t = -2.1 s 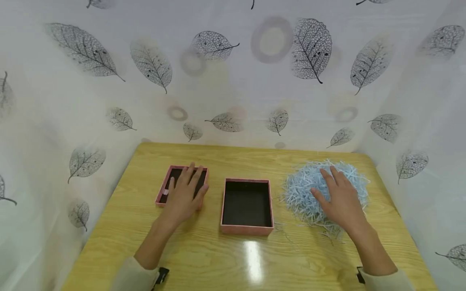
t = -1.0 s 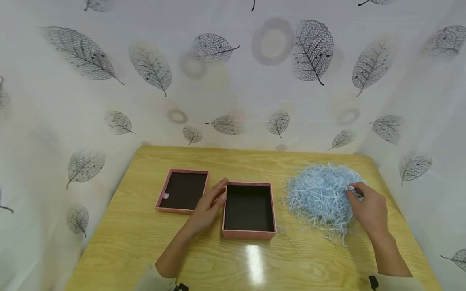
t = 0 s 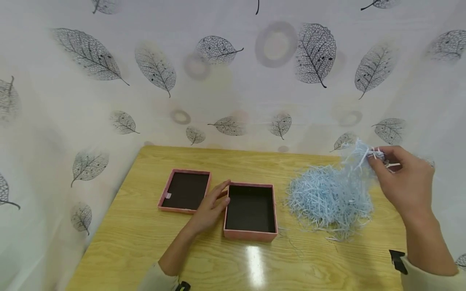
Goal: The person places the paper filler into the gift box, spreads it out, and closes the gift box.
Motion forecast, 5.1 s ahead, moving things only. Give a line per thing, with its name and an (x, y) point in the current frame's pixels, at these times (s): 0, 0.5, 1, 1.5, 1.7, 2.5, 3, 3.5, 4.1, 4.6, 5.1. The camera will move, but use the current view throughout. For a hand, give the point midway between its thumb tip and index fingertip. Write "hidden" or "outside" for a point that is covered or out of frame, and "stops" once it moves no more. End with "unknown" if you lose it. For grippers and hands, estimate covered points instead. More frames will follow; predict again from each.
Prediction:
clump of blue shredded paper: (357, 166) (335, 156) (302, 163) (265, 173) (257, 185) (245, 207) stops
right hand: (374, 155) (350, 147) (317, 150) (279, 161) (267, 171) (246, 196) (247, 194) (289, 175) (324, 182) (326, 185) (342, 170)

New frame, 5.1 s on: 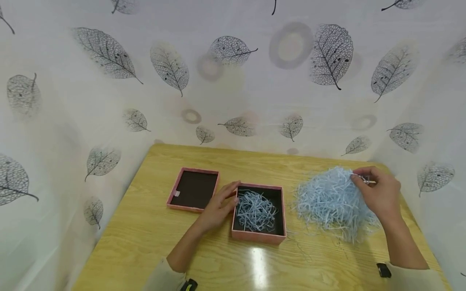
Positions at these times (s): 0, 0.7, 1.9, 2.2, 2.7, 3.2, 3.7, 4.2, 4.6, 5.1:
clump of blue shredded paper: (345, 190) (353, 179) (335, 150) (306, 157) (272, 171) (263, 197) (255, 211) (250, 213) (255, 213) (255, 213)
right hand: (355, 175) (375, 156) (359, 122) (331, 122) (291, 136) (274, 170) (258, 199) (247, 215) (251, 213) (302, 182)

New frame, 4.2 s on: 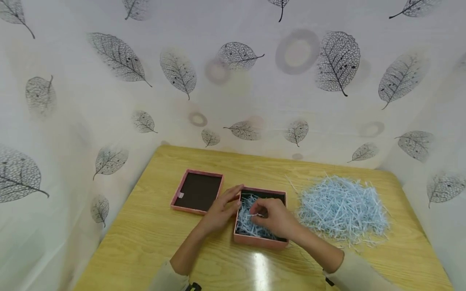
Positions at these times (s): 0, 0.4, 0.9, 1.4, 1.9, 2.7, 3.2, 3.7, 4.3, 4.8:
clump of blue shredded paper: hidden hidden hidden hidden (366, 207) (374, 186) (367, 168) (348, 152) (305, 158) (273, 192)
right hand: (250, 219) (254, 217) (306, 188) (361, 186) (374, 195) (388, 171) (386, 150) (361, 135) (319, 136) (284, 176)

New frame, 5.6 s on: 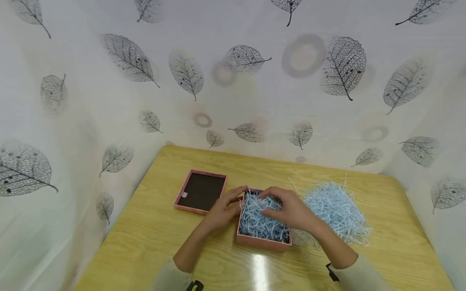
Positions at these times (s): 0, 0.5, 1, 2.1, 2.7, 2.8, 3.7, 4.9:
clump of blue shredded paper: hidden hidden hidden hidden hidden hidden (343, 212) (368, 169)
right hand: (260, 205) (269, 202) (251, 209) (250, 205) (320, 191) (337, 193) (356, 204) (394, 154)

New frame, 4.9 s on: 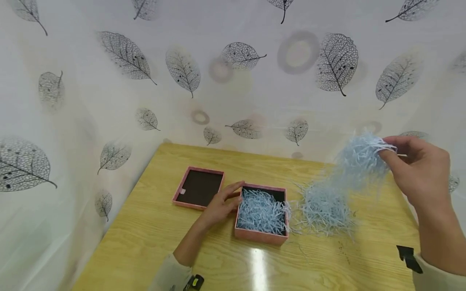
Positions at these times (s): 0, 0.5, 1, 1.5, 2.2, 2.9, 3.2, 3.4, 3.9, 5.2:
clump of blue shredded paper: (360, 162) (343, 145) (290, 170) (258, 205) (260, 208) (256, 209) (256, 211) (259, 211) (257, 215) (259, 209)
right hand: (385, 147) (365, 130) (304, 155) (265, 200) (269, 197) (245, 215) (251, 205) (256, 196) (249, 199) (245, 213)

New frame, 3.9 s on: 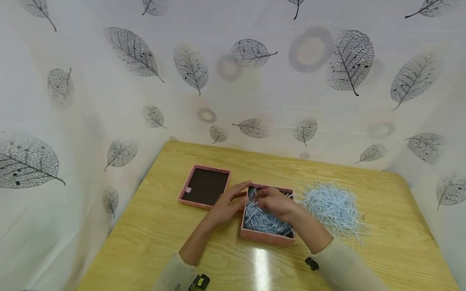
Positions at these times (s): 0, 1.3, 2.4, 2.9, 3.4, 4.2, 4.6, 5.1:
clump of blue shredded paper: hidden hidden (334, 204) (348, 185) (341, 166) (276, 207) (275, 208) (267, 210)
right hand: (255, 200) (251, 214) (345, 199) (364, 175) (358, 159) (287, 196) (299, 184) (270, 199)

